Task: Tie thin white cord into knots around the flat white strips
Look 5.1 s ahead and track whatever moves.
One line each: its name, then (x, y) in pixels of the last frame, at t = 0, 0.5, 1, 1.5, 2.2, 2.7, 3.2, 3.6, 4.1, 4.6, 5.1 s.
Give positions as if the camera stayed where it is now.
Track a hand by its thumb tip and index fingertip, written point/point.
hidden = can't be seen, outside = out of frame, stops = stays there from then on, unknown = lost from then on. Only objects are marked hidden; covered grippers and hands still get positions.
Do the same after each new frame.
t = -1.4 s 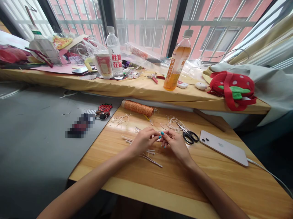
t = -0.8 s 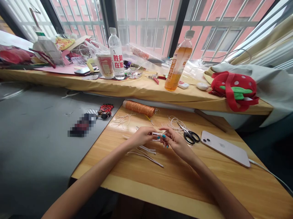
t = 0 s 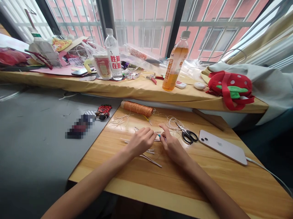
left hand: (154, 136)/(154, 137) (157, 134)/(157, 128) (156, 136)/(160, 134) (159, 138)/(161, 140) (151, 132)/(150, 134) (153, 132)/(151, 139) (156, 135)/(156, 143) (158, 138)/(158, 123) (155, 133)/(158, 131) (149, 124)/(149, 128) (151, 133)/(155, 123)
right hand: (161, 136)/(158, 125) (165, 133)/(161, 126) (164, 134)/(160, 134) (165, 135)/(160, 135) (164, 139)/(156, 135) (158, 141)/(152, 140) (159, 135)/(158, 135) (162, 131)/(161, 131) (160, 134)/(157, 132) (159, 136)/(157, 137) (162, 134)/(158, 135)

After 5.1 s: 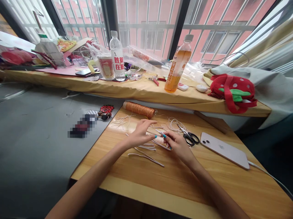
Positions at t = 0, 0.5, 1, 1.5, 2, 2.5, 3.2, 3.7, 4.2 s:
left hand: (153, 135)/(157, 124) (153, 139)/(153, 144) (150, 124)/(151, 128) (158, 138)/(159, 142) (158, 135)/(157, 137) (158, 135)/(160, 137) (158, 135)/(160, 137) (158, 133)/(160, 133) (155, 129)/(157, 126)
right hand: (163, 135)/(160, 137) (167, 134)/(163, 135) (172, 132)/(168, 127) (167, 135)/(164, 123) (165, 134)/(161, 134) (160, 139)/(157, 142) (160, 139)/(157, 142) (159, 139)/(156, 139) (159, 138)/(157, 134)

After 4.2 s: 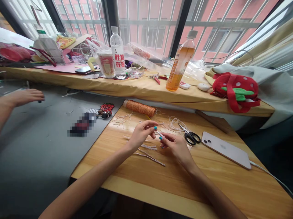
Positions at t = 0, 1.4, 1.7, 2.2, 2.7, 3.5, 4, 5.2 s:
left hand: (157, 128)/(158, 125) (160, 134)/(160, 134) (159, 135)/(161, 136) (162, 135)/(163, 135) (163, 138)/(164, 136) (161, 134)/(159, 135) (161, 134)/(159, 136) (159, 137)/(158, 140)
right hand: (161, 137)/(158, 133) (163, 135)/(159, 134) (163, 136)/(160, 138) (164, 135)/(161, 137) (163, 133)/(163, 136) (169, 134)/(164, 127) (162, 137)/(159, 131) (164, 137)/(160, 137)

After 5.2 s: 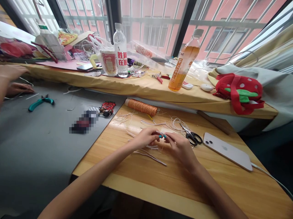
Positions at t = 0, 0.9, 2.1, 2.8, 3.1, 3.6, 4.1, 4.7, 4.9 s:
left hand: (161, 137)/(160, 139) (158, 139)/(157, 140) (161, 137)/(160, 138) (163, 137)/(163, 138) (159, 136)/(158, 138) (162, 138)/(162, 138) (161, 136)/(165, 130) (162, 136)/(164, 137) (164, 138)/(164, 141)
right hand: (166, 137)/(162, 137) (165, 143)/(162, 142) (166, 141)/(163, 141) (169, 138)/(163, 138) (166, 144)/(161, 141) (168, 138)/(166, 139) (168, 139)/(165, 137) (187, 128)/(179, 120) (172, 134)/(170, 120)

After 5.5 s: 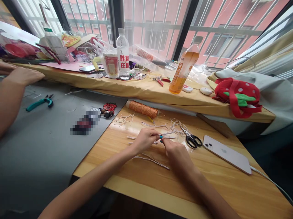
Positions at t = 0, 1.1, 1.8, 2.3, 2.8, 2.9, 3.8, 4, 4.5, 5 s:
bunch of flat white strips: (163, 137) (172, 144) (165, 147) (164, 135) (164, 145) (164, 147) (164, 135) (165, 142) (175, 158) (165, 136)
thin white cord: (164, 140) (184, 160) (171, 153) (163, 140) (165, 148) (167, 151) (163, 141) (165, 145) (190, 166) (165, 139)
left hand: (161, 136)/(161, 141) (166, 142)/(170, 145) (159, 146)/(165, 151) (161, 135)/(165, 137) (160, 143)/(164, 146) (160, 146)/(164, 151) (160, 135)/(163, 137) (160, 140)/(164, 143) (171, 154)/(173, 161) (163, 136)/(163, 141)
right hand: (168, 144)/(161, 142) (171, 139)/(168, 143) (170, 144)/(166, 145) (165, 142)/(163, 148) (171, 145)/(168, 148) (171, 146)/(169, 148) (168, 144)/(165, 147) (171, 144)/(169, 147) (175, 147)/(173, 154) (166, 140)/(164, 147)

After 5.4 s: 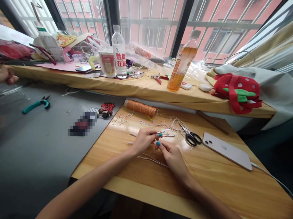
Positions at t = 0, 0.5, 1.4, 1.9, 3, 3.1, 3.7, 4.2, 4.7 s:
bunch of flat white strips: (161, 133) (165, 146) (161, 132) (161, 134) (163, 138) (163, 139) (162, 141) (164, 137) (163, 138)
thin white cord: (158, 141) (166, 149) (163, 139) (161, 139) (165, 145) (165, 146) (163, 146) (164, 144) (179, 154)
left hand: (161, 134)/(161, 139) (160, 146)/(164, 151) (164, 136)/(161, 137) (163, 136)/(158, 138) (163, 139)/(160, 141) (162, 139)/(161, 141) (161, 137)/(163, 138) (160, 135)/(163, 136) (157, 132)/(159, 134)
right hand: (159, 142)/(157, 150) (169, 143)/(167, 149) (163, 140)/(160, 146) (164, 141)/(162, 143) (165, 135)/(162, 138) (164, 137)/(161, 139) (163, 142)/(159, 139) (164, 138)/(159, 134) (164, 139)/(159, 134)

